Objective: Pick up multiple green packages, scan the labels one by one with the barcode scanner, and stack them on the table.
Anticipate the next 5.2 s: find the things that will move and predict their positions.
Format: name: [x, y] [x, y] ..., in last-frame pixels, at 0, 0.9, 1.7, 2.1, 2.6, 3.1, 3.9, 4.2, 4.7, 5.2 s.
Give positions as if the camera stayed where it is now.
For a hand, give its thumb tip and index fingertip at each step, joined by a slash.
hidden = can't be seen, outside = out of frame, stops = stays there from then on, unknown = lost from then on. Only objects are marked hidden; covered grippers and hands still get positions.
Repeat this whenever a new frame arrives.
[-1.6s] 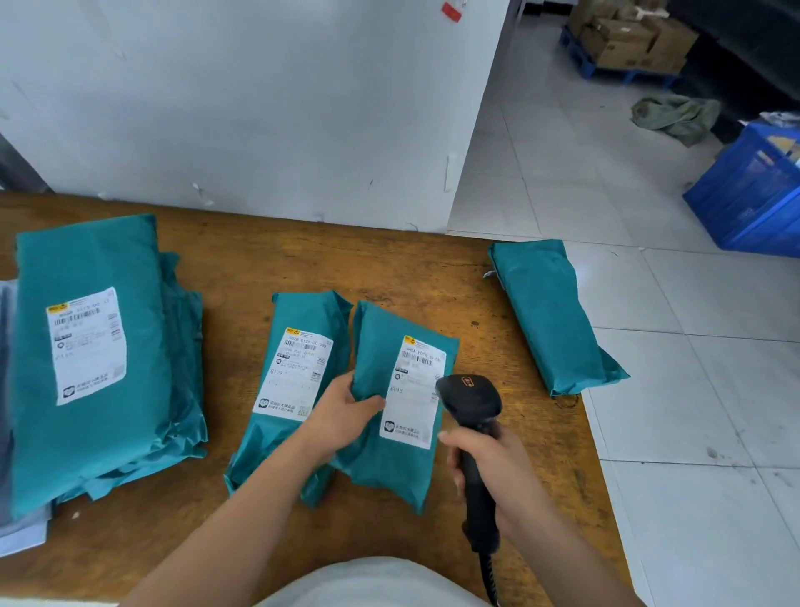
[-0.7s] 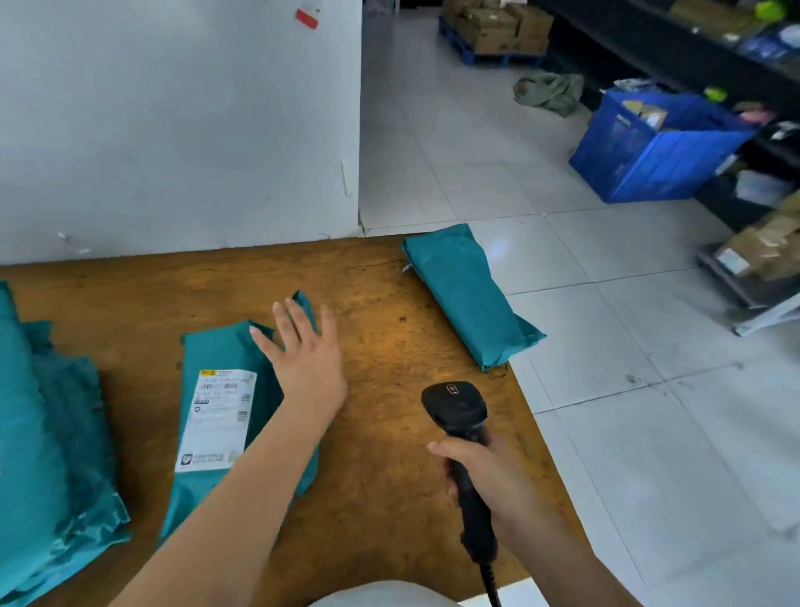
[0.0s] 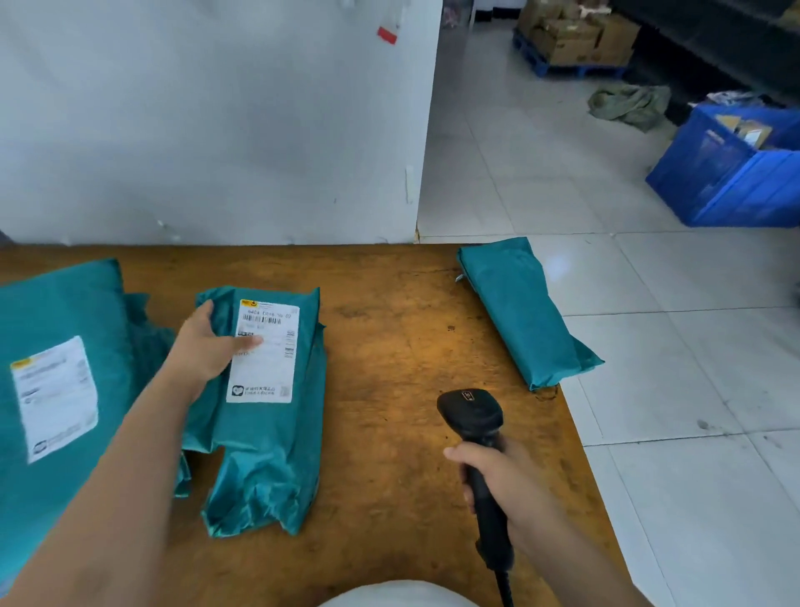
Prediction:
black handheld barcode scanner: [480, 463] [569, 446] [638, 484] [562, 461] [493, 482] [483, 491] [479, 497] [484, 490] [518, 471] [516, 448]
green labeled package: [256, 365] [251, 383] stops
green labeled package with folded flap: [525, 310] [525, 310] [494, 314] [436, 375] [408, 415] [404, 416] [404, 416] [405, 416] [408, 418] [395, 410]
left hand: [266, 343]/[210, 305] [490, 377]/[466, 349] [544, 371]/[492, 325] [439, 396]/[436, 403] [395, 459]/[387, 463] [392, 460]/[381, 458] [389, 459]/[381, 460] [391, 460]/[377, 454] [401, 450]/[400, 436] [376, 454]/[385, 434]
right hand: [441, 453]/[452, 456] [527, 420]/[534, 429] [596, 453]/[614, 469] [523, 431]/[537, 442] [453, 462]/[461, 473] [446, 468]/[441, 468] [441, 474]/[435, 486] [443, 465]/[446, 472] [498, 470]/[517, 445] [419, 419]/[447, 397]

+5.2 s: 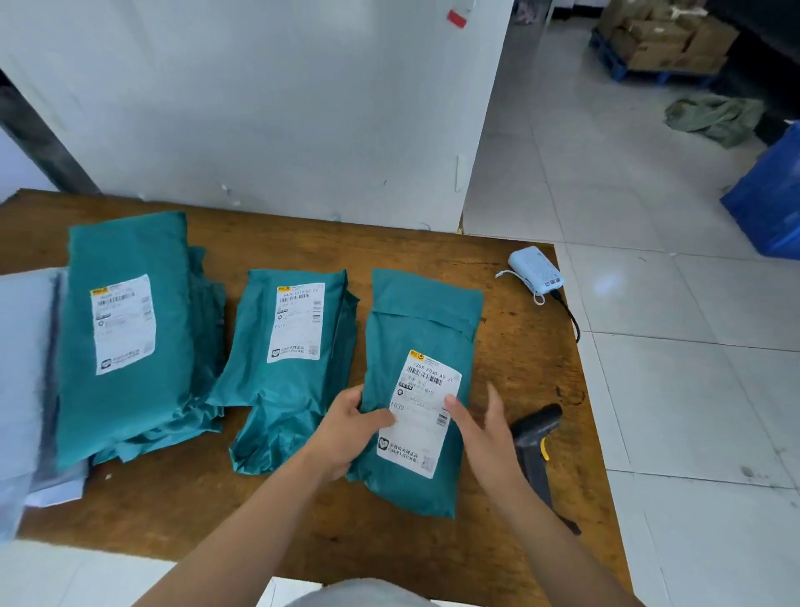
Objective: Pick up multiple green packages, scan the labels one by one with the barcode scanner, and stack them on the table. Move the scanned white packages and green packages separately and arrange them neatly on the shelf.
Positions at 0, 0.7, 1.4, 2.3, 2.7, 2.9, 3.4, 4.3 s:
green labeled package with folded flap: [416, 388] [298, 338] [312, 342] [307, 282] stops
left hand: [393, 421]/[404, 404] [265, 336]/[225, 324] [294, 322]/[301, 344] outside outside outside outside outside
right hand: [438, 394]/[469, 381] [306, 332]/[341, 323] [302, 325]/[303, 347] outside outside outside outside outside

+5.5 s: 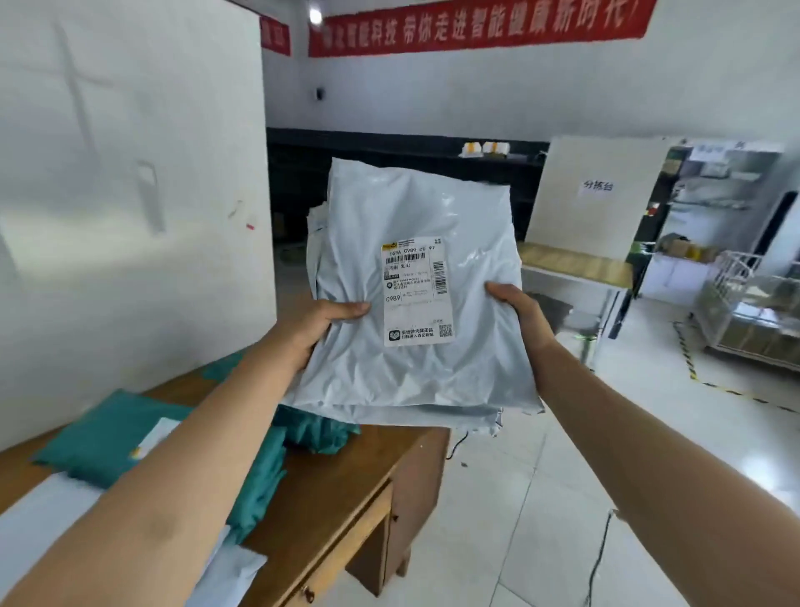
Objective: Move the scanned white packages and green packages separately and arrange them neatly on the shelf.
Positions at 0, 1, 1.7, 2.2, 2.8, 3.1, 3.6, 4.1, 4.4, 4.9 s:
stack of white packages: [415, 294] [588, 208] [468, 188] [383, 189] [314, 198] [264, 199] [201, 214] [223, 203] [238, 203] [238, 203]
left hand: [379, 312]/[371, 295] [573, 209]/[560, 198] [464, 193]/[452, 183] [393, 189]/[375, 183] [327, 189]/[314, 190] [271, 184]/[265, 185] [196, 196]/[188, 202] [229, 187]/[221, 187] [285, 218]/[275, 217] [415, 239]/[410, 237]
right hand: [482, 289]/[460, 300] [621, 211]/[611, 213] [488, 186]/[478, 188] [395, 181]/[384, 184] [309, 182]/[307, 183] [254, 177]/[254, 182] [186, 181]/[189, 184] [210, 183]/[203, 182] [270, 209]/[264, 211] [383, 239]/[379, 242]

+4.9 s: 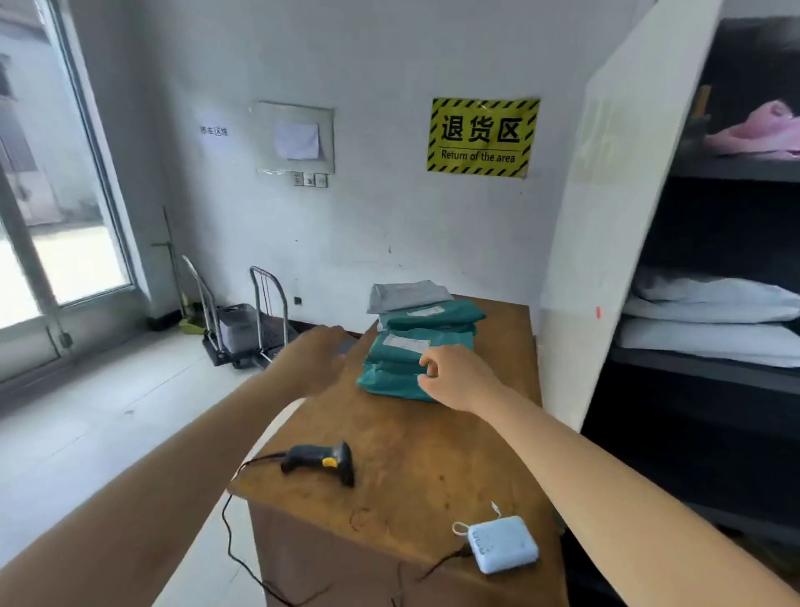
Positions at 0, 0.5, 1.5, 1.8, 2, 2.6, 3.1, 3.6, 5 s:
stack of large white packages: [408, 295] [408, 295] [408, 295] [408, 295] [408, 295] [399, 297] [404, 308] [411, 302] [163, 309]
left hand: [341, 352]/[349, 330] [142, 267]/[149, 262] [190, 237]/[198, 234] [279, 235]/[286, 233] [316, 242]/[322, 242] [393, 275]/[392, 283] [403, 287]/[402, 292] [411, 279]/[412, 284] [204, 250]/[196, 277]
right hand: [420, 371]/[419, 360] [215, 271]/[218, 265] [243, 248]/[250, 246] [313, 249]/[319, 254] [346, 257]/[355, 262] [392, 286]/[398, 290] [412, 290]/[416, 312] [417, 288]/[418, 305] [115, 261]/[107, 283]

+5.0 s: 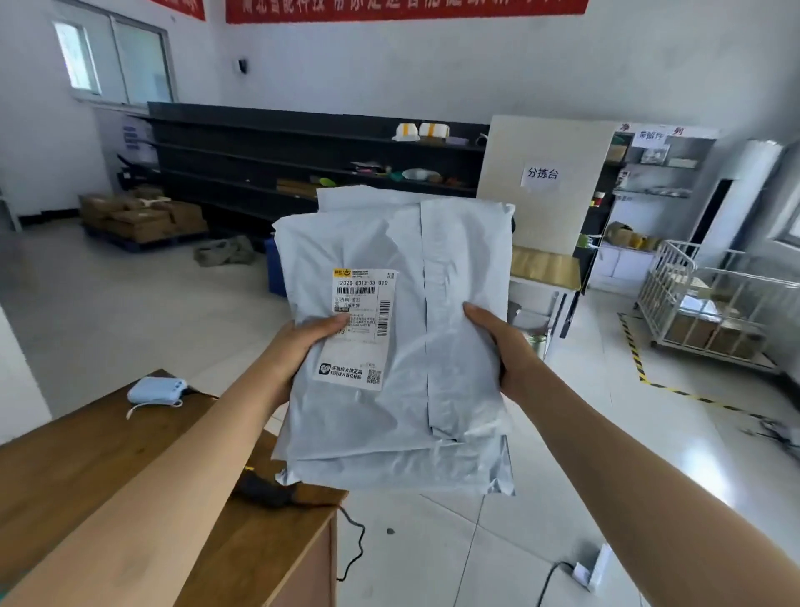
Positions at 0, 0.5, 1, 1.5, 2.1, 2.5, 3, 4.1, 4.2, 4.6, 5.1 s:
stack of large white packages: [394, 338] [442, 262] [425, 215] [316, 200] [200, 183] [125, 194] outside outside outside outside outside
left hand: [356, 326]/[360, 322] [425, 238]/[421, 246] [429, 198]/[415, 203] [323, 184]/[310, 186] [200, 171]/[185, 174] [117, 178]/[94, 188] outside outside outside [8, 206]/outside [211, 252]/[191, 250]
right hand: [460, 310]/[452, 317] [485, 239]/[480, 248] [458, 193]/[454, 202] [347, 177]/[337, 185] [214, 161]/[198, 169] [118, 166]/[96, 181] outside outside outside [6, 194]/outside [177, 243]/[162, 247]

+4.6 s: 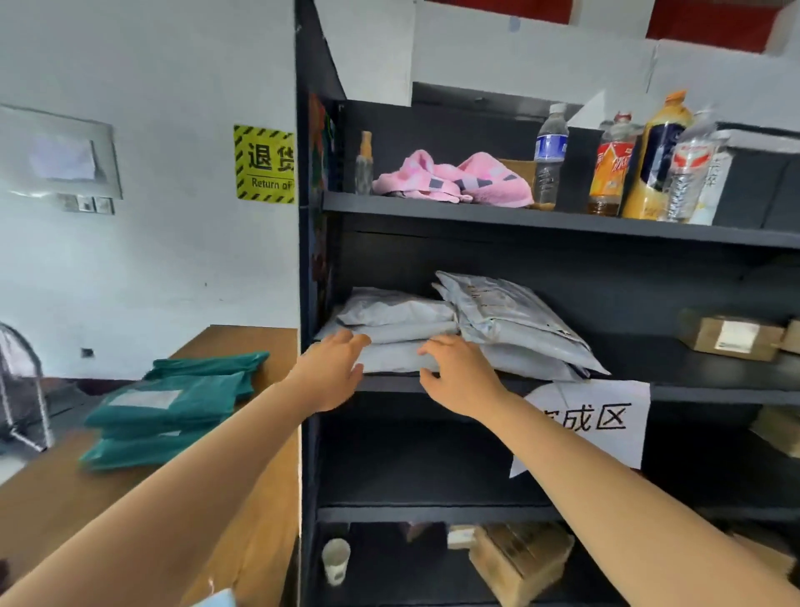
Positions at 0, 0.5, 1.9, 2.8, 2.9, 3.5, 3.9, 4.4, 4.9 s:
stack of green packages: [206, 369] [206, 369] [206, 369] [206, 369] [206, 369] [199, 369] [199, 369] [201, 370] [202, 322]
left hand: [359, 361]/[366, 334] outside outside [85, 315]/[105, 313] [108, 316]/[125, 316] [203, 358]/[205, 364] [212, 348]/[213, 351] [203, 360]/[211, 370] [202, 306]/[200, 307]
right hand: [422, 365]/[417, 348] [120, 571]/[136, 518] outside [86, 336]/[87, 348] [102, 344]/[93, 347] [194, 357]/[204, 388] [202, 365]/[212, 396] [213, 361]/[215, 366] [200, 312]/[214, 326]

